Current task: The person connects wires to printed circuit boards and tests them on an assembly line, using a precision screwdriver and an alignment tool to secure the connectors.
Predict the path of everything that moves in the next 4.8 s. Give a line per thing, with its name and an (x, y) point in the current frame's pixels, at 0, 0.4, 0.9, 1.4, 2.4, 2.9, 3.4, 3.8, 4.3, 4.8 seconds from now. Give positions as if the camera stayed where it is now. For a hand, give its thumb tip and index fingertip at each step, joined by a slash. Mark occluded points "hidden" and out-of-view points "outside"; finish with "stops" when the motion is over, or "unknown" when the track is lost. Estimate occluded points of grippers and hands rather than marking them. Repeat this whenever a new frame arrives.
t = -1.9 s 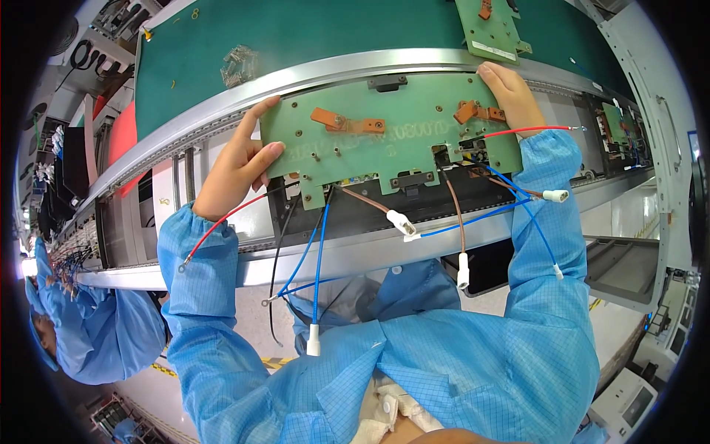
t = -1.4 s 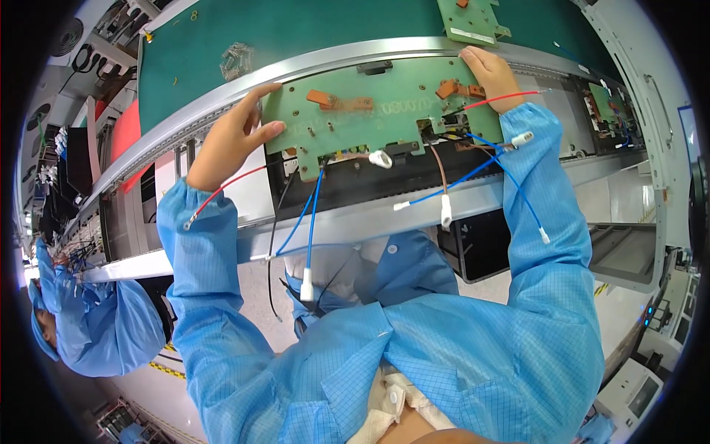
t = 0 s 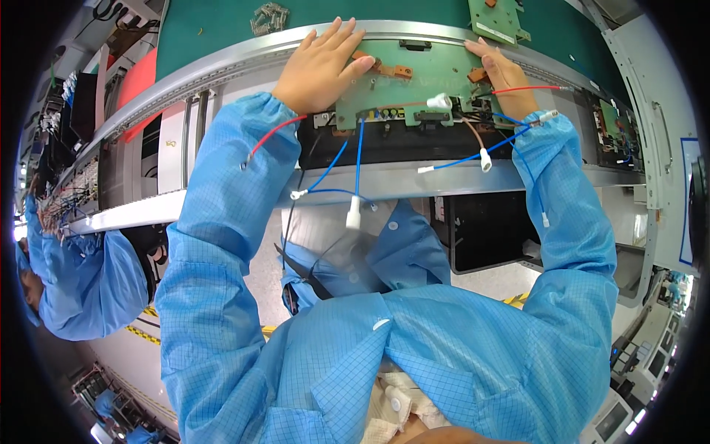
green fixture plate with orange clamps: (402, 80) (423, 139) (409, 108) (422, 97) (445, 119) (440, 85) (468, 90) (425, 86) (343, 95) (343, 95)
black carrier tray with circuit board: (405, 142) (405, 142) (405, 142) (405, 142) (405, 142) (440, 140) (467, 149) (424, 148) (353, 144) (353, 144)
bundle of red, blue and brown wires: (508, 124) (508, 124) (508, 124) (508, 124) (508, 124) (508, 124) (508, 124) (508, 124) (508, 124) (363, 116)
left hand: (369, 63)/(360, 29) (381, 117)/(373, 69) (380, 91)/(373, 58) (388, 78)/(382, 45) (416, 91)/(409, 55) (322, 50)/(328, 30) (319, 35)/(329, 29) (325, 37)/(328, 30) (213, 57)/(220, 44) (323, 161)/(321, 124)
right hand: (486, 57)/(470, 44) (515, 113)/(497, 93) (482, 86)/(466, 73) (492, 74)/(475, 62) (516, 89)/(497, 78) (532, 93)/(523, 90) (541, 121)/(538, 110) (520, 109)/(511, 103) (479, 120)/(475, 91) (395, 121)/(366, 102)

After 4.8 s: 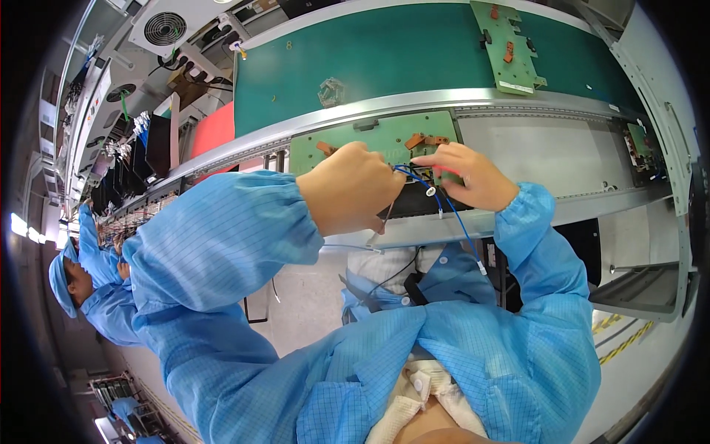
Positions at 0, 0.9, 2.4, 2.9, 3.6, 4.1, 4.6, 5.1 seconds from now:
bundle of red, blue and brown wires: (419, 175) (433, 187) (455, 134) (454, 134) (452, 137) (445, 149) (446, 146) (451, 144)
left hand: (381, 222)/(378, 186) (397, 228)/(419, 159) (470, 124)/(447, 128) (460, 132)/(449, 117) (448, 127)/(456, 127) (420, 151)/(444, 145) (423, 146)/(447, 140) (440, 130)/(456, 125)
right hand: (450, 179)/(420, 161) (427, 209)/(429, 168) (441, 146)/(449, 155) (457, 151)/(463, 159) (461, 160)/(460, 167) (451, 167)/(449, 174) (454, 168)/(453, 173) (458, 164)/(458, 170)

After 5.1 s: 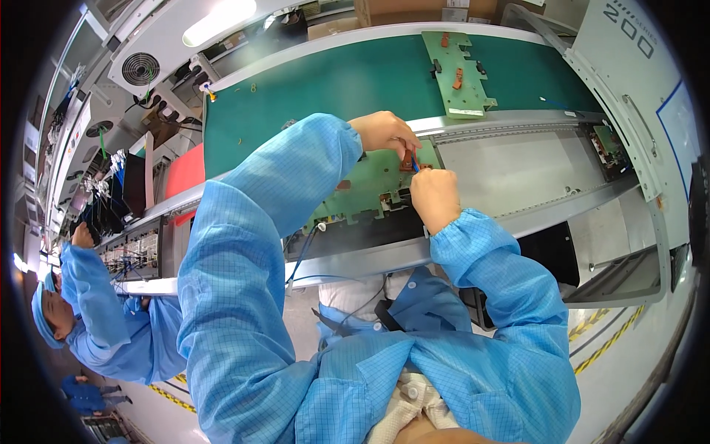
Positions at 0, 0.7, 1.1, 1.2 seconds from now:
left hand: (404, 153)/(419, 147) (418, 162)/(422, 161) (462, 162)/(461, 157) (466, 148)/(471, 139)
right hand: (424, 185)/(425, 191) (437, 185)/(439, 188) (463, 172)/(470, 183) (471, 156)/(481, 165)

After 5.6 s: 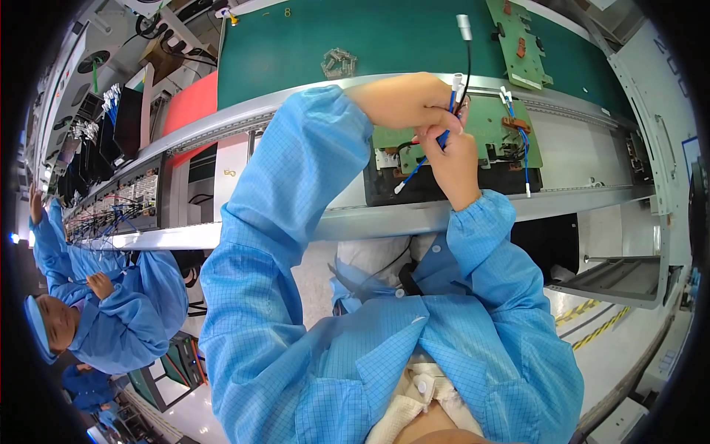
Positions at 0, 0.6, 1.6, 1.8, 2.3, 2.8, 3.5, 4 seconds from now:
bundle of red, blue and black wires: (446, 131) (450, 129) (447, 126) (447, 126) (447, 125) (439, 179) (457, 144) (470, 133)
left hand: (457, 127)/(437, 130) (460, 125)/(452, 119) (452, 124)/(428, 103) (458, 127)/(431, 107) (453, 125)/(424, 105) (454, 119)/(437, 101) (459, 130)/(453, 120) (456, 100)/(460, 96)
right hand: (421, 134)/(425, 136) (444, 136)/(444, 141) (451, 140)/(463, 149) (456, 145)/(459, 150) (459, 138)/(463, 143) (446, 125)/(450, 133) (499, 96)/(503, 108) (457, 62)/(455, 49)

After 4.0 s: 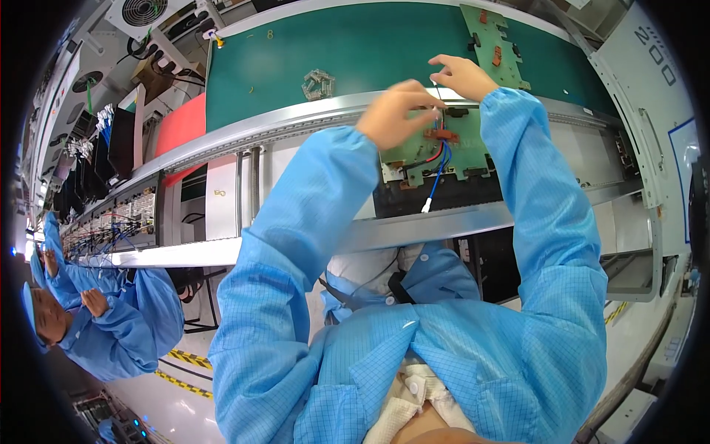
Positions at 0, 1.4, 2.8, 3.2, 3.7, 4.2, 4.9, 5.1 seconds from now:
bundle of red, blue and brown wires: (504, 143) (504, 143) (504, 143) (504, 143) (514, 141) (523, 142) stops
left hand: (434, 114)/(438, 110) (345, 132)/(352, 130) (323, 140)/(332, 136) (324, 141)/(332, 138) (331, 143)/(339, 140) (334, 144)/(343, 139) stops
right hand: (436, 76)/(434, 63) (469, 179)/(455, 195) (488, 191)/(477, 205) (538, 173)/(531, 180) (539, 163)/(528, 172) (538, 165)/(530, 176) (537, 190)/(535, 178) (534, 191)/(536, 177)

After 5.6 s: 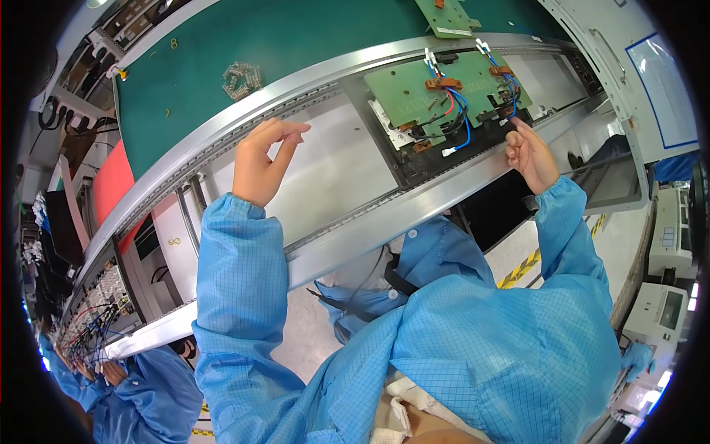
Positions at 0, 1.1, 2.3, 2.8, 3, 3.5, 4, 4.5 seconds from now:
left hand: (295, 138)/(304, 128) (357, 97)/(359, 97) (342, 130)/(360, 132) (318, 217)/(334, 208) (308, 249)/(321, 237) (264, 256)/(278, 246) (274, 248)/(282, 245) (272, 237)/(280, 236)
right hand: (520, 127)/(507, 117) (496, 103)/(493, 97) (371, 184)/(359, 175) (356, 220)/(346, 199) (355, 225)/(342, 200) (337, 228)/(331, 205) (329, 231)/(317, 208) (334, 230)/(318, 198)

